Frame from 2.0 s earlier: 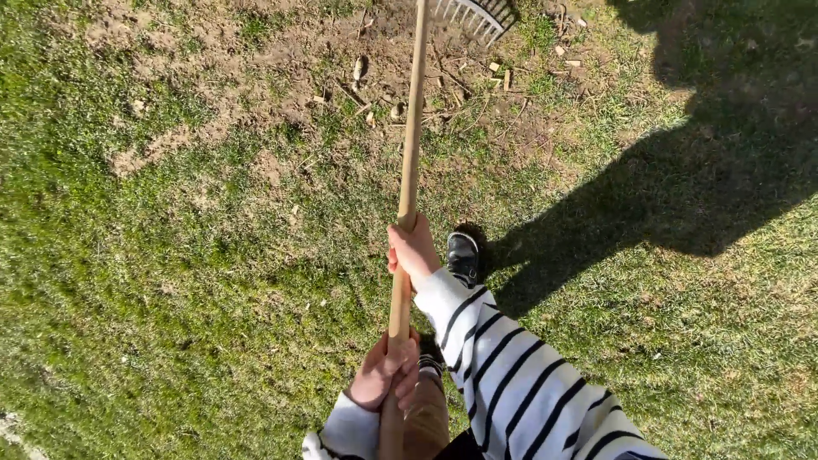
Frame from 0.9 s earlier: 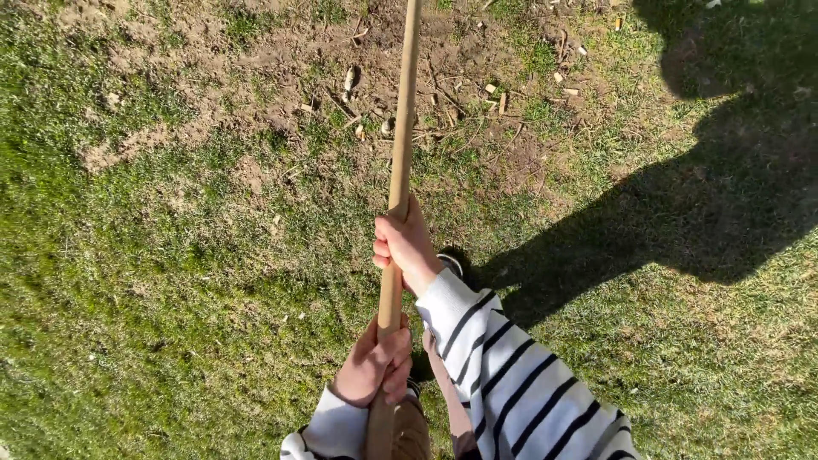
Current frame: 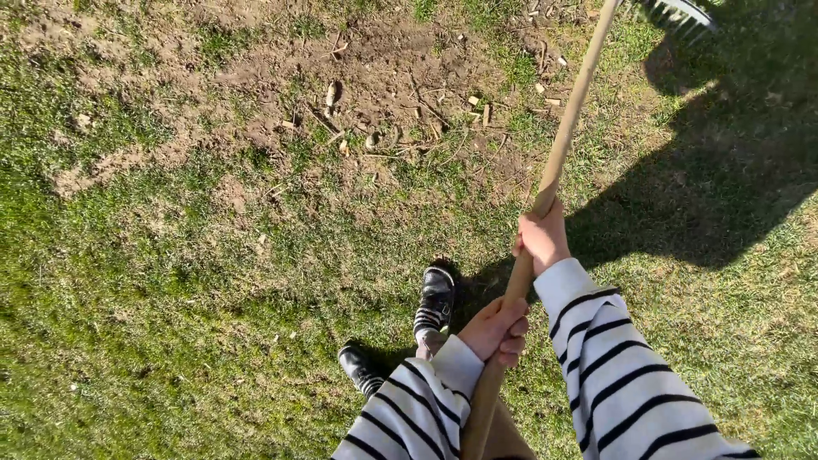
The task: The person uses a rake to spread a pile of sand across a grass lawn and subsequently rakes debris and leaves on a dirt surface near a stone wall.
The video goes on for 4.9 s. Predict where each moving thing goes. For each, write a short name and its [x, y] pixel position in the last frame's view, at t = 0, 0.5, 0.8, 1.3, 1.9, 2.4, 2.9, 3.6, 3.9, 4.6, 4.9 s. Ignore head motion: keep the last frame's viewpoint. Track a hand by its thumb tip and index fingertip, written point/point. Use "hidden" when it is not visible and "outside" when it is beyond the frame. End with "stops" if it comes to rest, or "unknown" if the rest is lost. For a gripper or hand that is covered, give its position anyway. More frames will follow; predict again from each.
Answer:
wooden-handled rake: [551, 179] [318, 266] [400, 239] [435, 231] [410, 194] [381, 209] [448, 133] [397, 166] [462, 138] [252, 320] [358, 290]
left hand: [526, 297]/[527, 310] [303, 403]/[310, 424] [383, 366]/[386, 380] [408, 351]/[414, 370] [390, 315]/[401, 331] [361, 314]/[375, 332] [430, 240]/[437, 256] [386, 290]/[390, 307] [440, 234]/[444, 254] [236, 440]/[246, 453] [319, 407]/[321, 423]
right hand: [522, 215]/[544, 200] [300, 309]/[318, 277] [376, 276]/[405, 250] [416, 274]/[443, 251] [387, 225]/[417, 200] [359, 243]/[387, 220] [425, 170]/[449, 147] [372, 200]/[391, 185] [440, 172]/[458, 158] [228, 367]/[246, 348] [335, 314]/[365, 293]

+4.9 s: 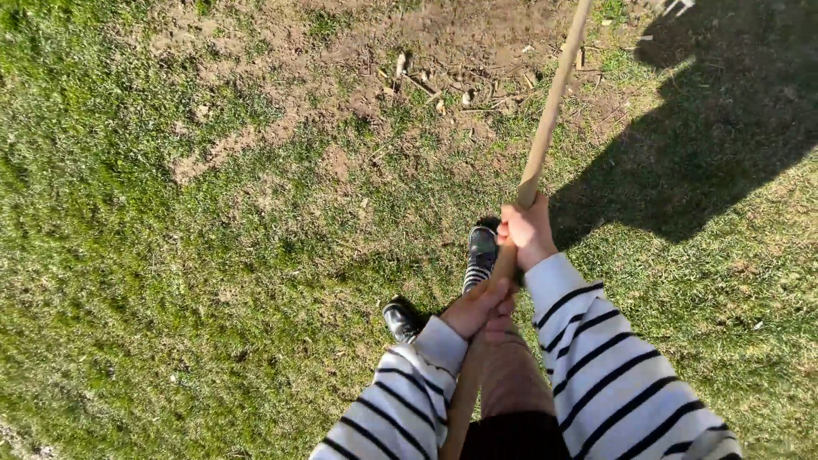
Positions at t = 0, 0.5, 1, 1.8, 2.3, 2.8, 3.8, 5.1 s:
wooden-handled rake: [533, 171] [492, 205] [519, 191] [394, 223] [590, 147] [427, 199] [498, 137] [489, 82]
left hand: [509, 282]/[510, 300] [464, 318]/[465, 331] [492, 321]/[491, 328] [397, 363]/[394, 380] [563, 252]/[563, 259] [411, 330]/[413, 335] [478, 262]/[472, 274] [465, 169]/[483, 189]
right hand: [502, 206]/[523, 190] [467, 240]/[500, 221] [490, 232]/[518, 213] [377, 270]/[404, 241] [560, 177]/[587, 161] [405, 237]/[425, 213] [470, 168]/[485, 156] [472, 104]/[492, 98]

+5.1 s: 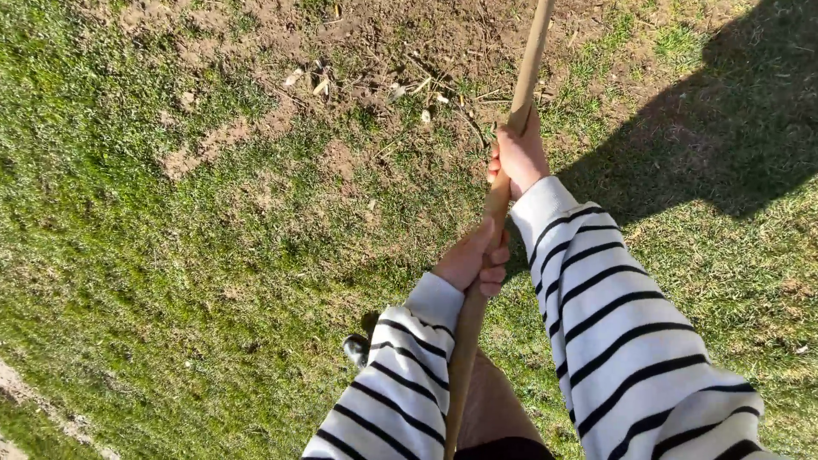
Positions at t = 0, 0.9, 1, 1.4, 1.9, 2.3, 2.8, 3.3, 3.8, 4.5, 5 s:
wooden-handled rake: [523, 100] [254, 329] [280, 310] [420, 246] [296, 295] [402, 276] [257, 343] [350, 318] [307, 334] [207, 378] [430, 231]
left hand: [490, 213]/[512, 236] outside/[247, 452] [248, 452]/outside [385, 353]/[391, 359] [273, 424]/[273, 434] [364, 392]/[366, 397] outside [321, 437]/[315, 447] outside outside [396, 358]/[395, 360]
right hand: [499, 122]/[523, 109] [236, 377]/[249, 357] [257, 352]/[272, 330] [401, 265]/[412, 254] [283, 325]/[308, 306] [384, 299]/[398, 284] [244, 375]/[249, 369] [351, 330]/[347, 343] [300, 362]/[305, 362] [204, 414]/[207, 414] [413, 253]/[428, 246]

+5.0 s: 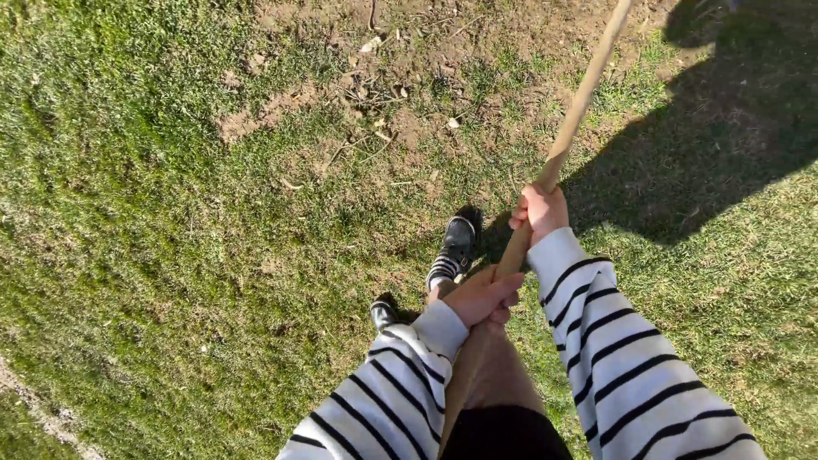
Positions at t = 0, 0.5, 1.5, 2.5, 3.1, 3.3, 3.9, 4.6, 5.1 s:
wooden-handled rake: [557, 156] [659, 99] [572, 79] [493, 53] [444, 106] [367, 178] [396, 193] [385, 204] [433, 184]
left hand: [525, 278]/[517, 284] [619, 188]/[612, 206] [544, 185]/[533, 202] [474, 163]/[491, 179] [433, 212]/[451, 222] [369, 291]/[386, 295] [374, 311]/[397, 322] [363, 313]/[378, 328] [410, 289]/[421, 304]
right hand: [523, 190]/[533, 186] [616, 138]/[620, 141] [534, 122]/[543, 122] [471, 92]/[472, 92] [429, 139]/[432, 141] [354, 212]/[361, 210] [380, 234]/[386, 227] [372, 240]/[376, 239] [416, 215]/[423, 213]

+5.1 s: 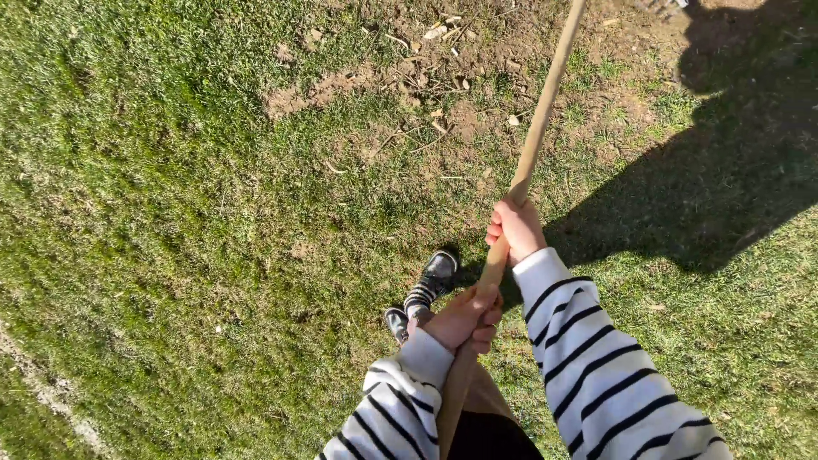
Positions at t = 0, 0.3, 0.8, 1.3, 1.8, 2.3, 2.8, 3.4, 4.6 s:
wooden-handled rake: [523, 176] [504, 163] [488, 159] [530, 152] [304, 223] [439, 214] [291, 257] [412, 254] [434, 296]
left hand: [495, 284]/[501, 300] [484, 267]/[489, 283] [469, 276]/[475, 295] [496, 259]/[502, 280] [280, 363]/[299, 368] [400, 331]/[389, 344] [268, 388]/[276, 405] [362, 367]/[358, 380] [404, 406]/[395, 418]
right hand: [493, 208]/[499, 207] [476, 198]/[480, 195] [462, 195]/[467, 193] [510, 186]/[513, 190] [294, 257]/[305, 247] [423, 236]/[429, 242] [281, 287]/[289, 284] [400, 269]/[397, 279] [438, 299]/[440, 313]

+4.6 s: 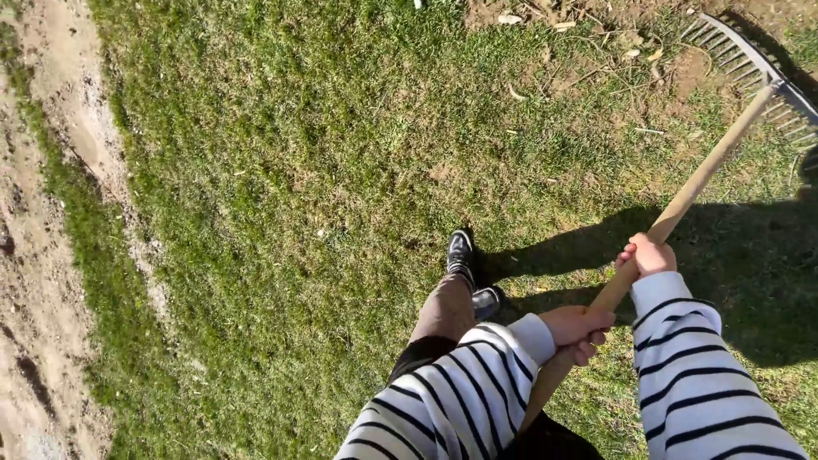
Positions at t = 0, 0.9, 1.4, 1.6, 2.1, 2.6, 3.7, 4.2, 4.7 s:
wooden-handled rake: [670, 217] [419, 199] [516, 236] [426, 209] [496, 176] [623, 180] [372, 125] [514, 139] [382, 124]
left hand: [617, 317]/[601, 328] [364, 301]/[361, 316] [438, 305]/[424, 321] [362, 299]/[358, 314] [403, 274]/[392, 285] [530, 238]/[518, 247] [285, 220]/[285, 234] [427, 207]/[417, 221] unknown
right hand: [631, 240]/[634, 253] [398, 221]/[405, 221] [477, 243]/[474, 248] [403, 228]/[412, 228] [456, 195]/[462, 196] [583, 193]/[578, 197] [345, 146]/[359, 148] [491, 156]/[504, 159] [353, 141]/[364, 141]

